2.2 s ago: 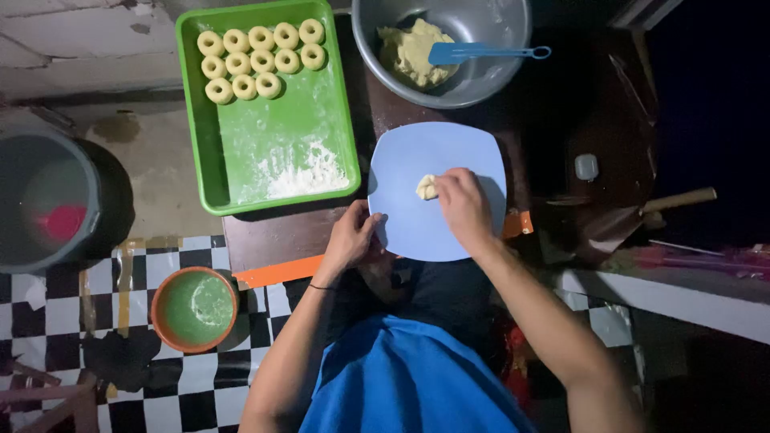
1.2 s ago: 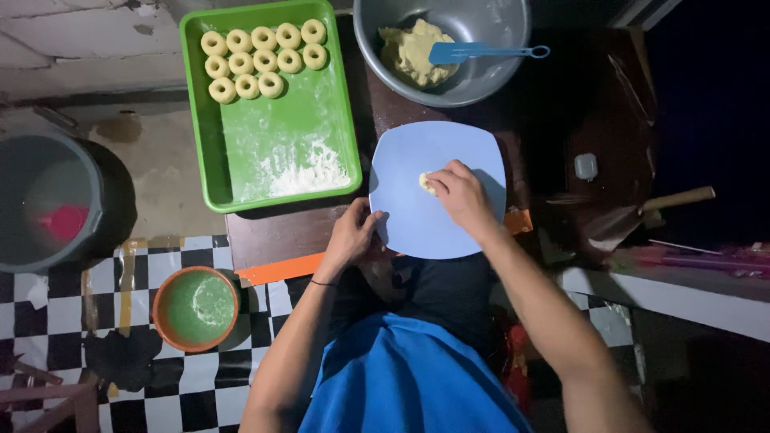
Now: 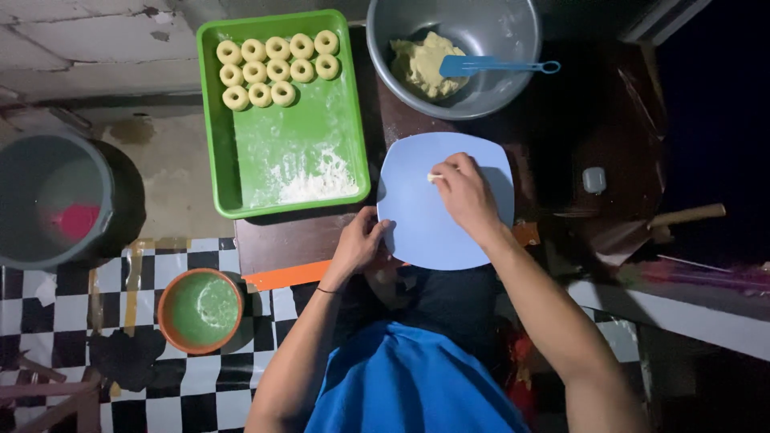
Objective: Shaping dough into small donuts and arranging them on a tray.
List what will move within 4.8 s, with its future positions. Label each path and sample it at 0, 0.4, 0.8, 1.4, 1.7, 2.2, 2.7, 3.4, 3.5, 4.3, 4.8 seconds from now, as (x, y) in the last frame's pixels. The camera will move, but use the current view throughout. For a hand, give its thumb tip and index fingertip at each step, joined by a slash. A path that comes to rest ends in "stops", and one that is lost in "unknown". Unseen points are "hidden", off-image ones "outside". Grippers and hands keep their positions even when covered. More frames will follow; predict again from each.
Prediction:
small pale dough piece: (434, 178) (443, 193) (439, 206) (443, 199) (425, 205) (430, 196) (436, 187) (439, 174) (445, 174) (479, 178) (448, 195)
right hand: (434, 184)/(435, 175) (447, 182)/(448, 159) (441, 212)/(428, 192) (445, 210)/(432, 195) (418, 212)/(418, 198) (406, 193)/(410, 166) (434, 187)/(436, 159) (439, 173)/(438, 159) (414, 209)/(407, 194) (478, 178)/(483, 163) (460, 171)/(461, 195)

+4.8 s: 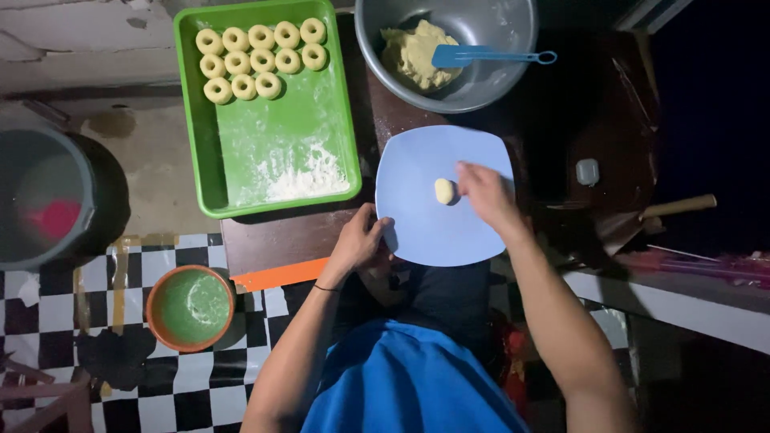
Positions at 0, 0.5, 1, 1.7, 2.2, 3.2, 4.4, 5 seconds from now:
small pale dough piece: (444, 191) (439, 187) (440, 177) (441, 190) (435, 175) (427, 180) (428, 194) (430, 193)
left hand: (389, 220)/(384, 217) (390, 222)/(382, 220) (389, 221)/(382, 217) (389, 222)/(382, 219) (388, 220)/(382, 217) (389, 218)/(382, 213) (422, 190)/(429, 179) (415, 200)/(414, 196)
right hand: (456, 167)/(458, 192) (418, 199)/(434, 207) (420, 184)/(431, 195) (413, 206)/(433, 210) (411, 185)/(425, 191) (432, 181)/(434, 170) (435, 189)/(433, 183) (446, 196)/(441, 186)

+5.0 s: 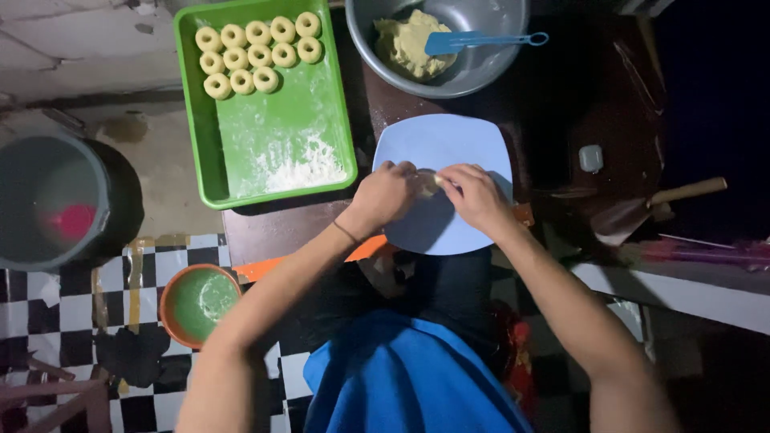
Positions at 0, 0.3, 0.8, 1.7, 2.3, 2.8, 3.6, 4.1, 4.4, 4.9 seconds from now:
small pale dough piece: (428, 183) (428, 185) (435, 191) (436, 199) (444, 206) (448, 217) (453, 208) (457, 214) (467, 216) (388, 219)
left hand: (413, 189)/(412, 186) (417, 179)/(416, 177) (408, 198)/(412, 192) (432, 208)/(429, 194) (435, 214)/(431, 199) (438, 218)/(439, 218) (462, 219)/(449, 202) (447, 221)/(445, 183) (459, 227)/(452, 209) (379, 173)/(391, 145)
right hand: (445, 185)/(440, 176) (438, 188)/(440, 179) (441, 199)/(443, 179) (437, 206)/(439, 191) (466, 204)/(465, 201) (471, 209)/(458, 214) (457, 216)/(468, 196) (464, 226)/(461, 200) (464, 226)/(465, 201) (446, 237)/(438, 207)

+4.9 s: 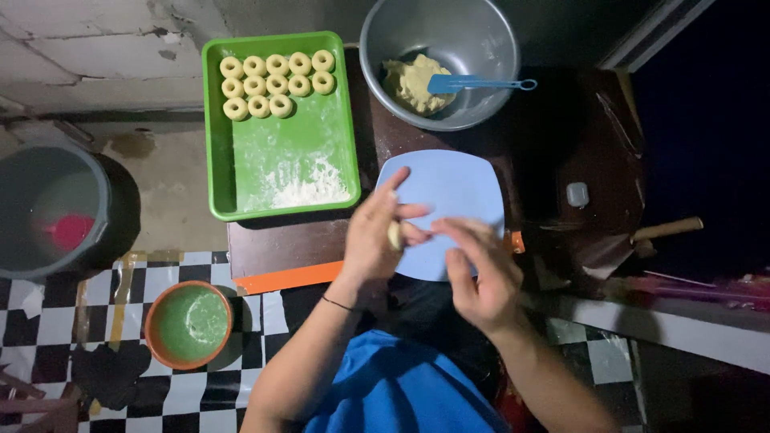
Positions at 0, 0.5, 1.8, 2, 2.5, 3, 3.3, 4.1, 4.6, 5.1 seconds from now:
small pale dough piece: (395, 235) hidden (448, 221) (444, 220) (448, 229) (442, 231) (441, 227) (447, 232) stops
left hand: (390, 192)/(401, 169) (438, 206)/(441, 196) (431, 215)/(444, 184) (439, 221)/(446, 205) (440, 223)/(442, 218) (440, 233)/(442, 229) (444, 229)/(443, 217) (446, 228)/(449, 226) (448, 247)/(451, 213) (454, 246)/(448, 223)
right hand: (449, 249)/(444, 222) (404, 267)/(419, 170) (460, 220)/(457, 203) (440, 240)/(452, 205) (440, 235)/(452, 214) (458, 232)/(457, 221) (453, 241)/(462, 208) (453, 240)/(455, 222) (478, 222)/(471, 216) (457, 247)/(458, 222)

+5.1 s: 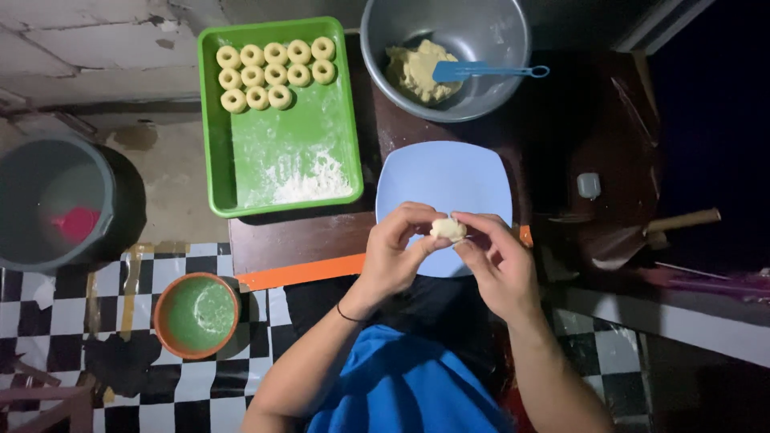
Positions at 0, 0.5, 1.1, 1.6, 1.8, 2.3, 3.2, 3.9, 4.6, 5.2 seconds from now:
small pale dough piece: (448, 229) (409, 214) (387, 225) (376, 208) (381, 209) (392, 210) (438, 227) (436, 233) (446, 239) (453, 257)
left hand: (451, 242)/(446, 217) (417, 206)/(431, 201) (405, 220)/(414, 218) (365, 173)/(379, 201) (382, 187)/(398, 194) (384, 174)/(400, 164) (440, 234)/(442, 215) (441, 240)/(439, 224) (441, 242)/(443, 243) (451, 269)/(454, 238)
right hand: (455, 242)/(456, 216) (426, 213)/(430, 196) (404, 84)/(406, 77) (417, 48)/(416, 45) (412, 41)/(410, 38) (429, 197)/(419, 192) (446, 231)/(462, 200) (443, 244)/(450, 222) (467, 226)/(460, 229) (474, 229)/(460, 248)

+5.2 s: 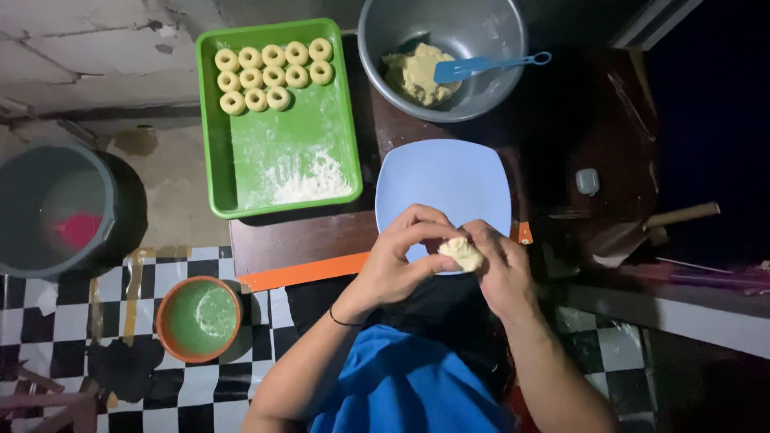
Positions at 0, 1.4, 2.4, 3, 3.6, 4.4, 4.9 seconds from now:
small pale dough piece: (461, 254) (412, 229) hidden hidden (466, 208) (443, 202) (433, 200)
left hand: (460, 265)/(461, 235) (399, 187)/(417, 215) (377, 216)/(428, 176) (468, 231)/(497, 206) (413, 211)/(422, 192) (389, 232)/(380, 213) (390, 230)/(383, 212)
right hand: (481, 226)/(467, 245) (415, 262)/(412, 245) (384, 299)/(388, 220) (519, 231)/(542, 162) (466, 221)/(467, 195) (421, 210)/(431, 216) (420, 211)/(439, 221)

